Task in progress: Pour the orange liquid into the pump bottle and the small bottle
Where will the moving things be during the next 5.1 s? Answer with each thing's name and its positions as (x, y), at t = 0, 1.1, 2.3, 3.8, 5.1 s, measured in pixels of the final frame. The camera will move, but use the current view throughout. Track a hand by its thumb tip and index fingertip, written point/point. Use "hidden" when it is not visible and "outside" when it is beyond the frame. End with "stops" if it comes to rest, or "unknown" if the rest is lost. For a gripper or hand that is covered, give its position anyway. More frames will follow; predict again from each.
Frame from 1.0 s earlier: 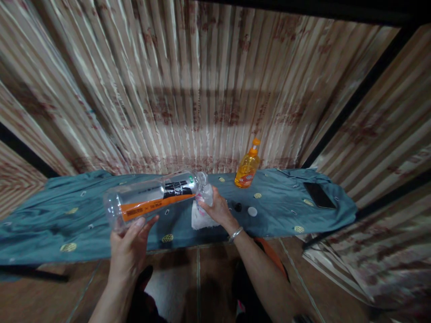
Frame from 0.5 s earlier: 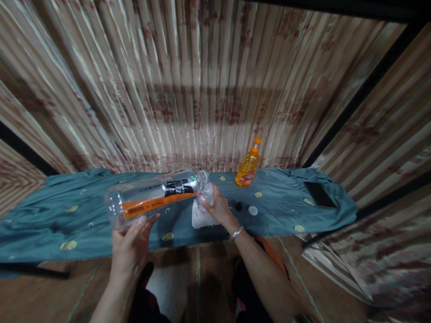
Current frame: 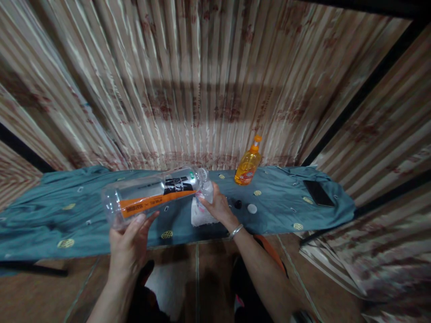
left hand: (147, 211)/(138, 212) (148, 211)/(137, 204) (153, 211)/(138, 201) (150, 212)/(136, 211) (151, 212)/(140, 209)

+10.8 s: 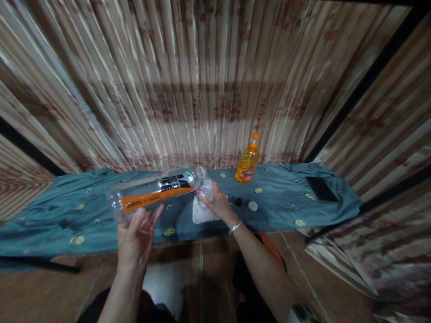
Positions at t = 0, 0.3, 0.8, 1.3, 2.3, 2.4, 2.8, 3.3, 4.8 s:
left hand: (149, 205)/(136, 196) (148, 206)/(135, 197) (148, 206)/(134, 195) (147, 206)/(133, 195) (141, 201)/(133, 196) (141, 200)/(132, 196) (139, 195)/(132, 190) (137, 199)/(131, 195) (148, 201)/(136, 197)

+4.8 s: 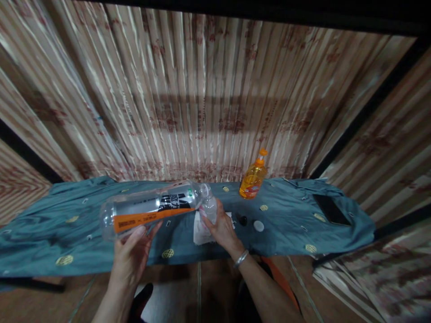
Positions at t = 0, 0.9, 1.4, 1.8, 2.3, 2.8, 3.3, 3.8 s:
left hand: (149, 224)/(136, 218) (149, 225)/(141, 223) (148, 225)/(143, 223) (153, 224)/(145, 219) stops

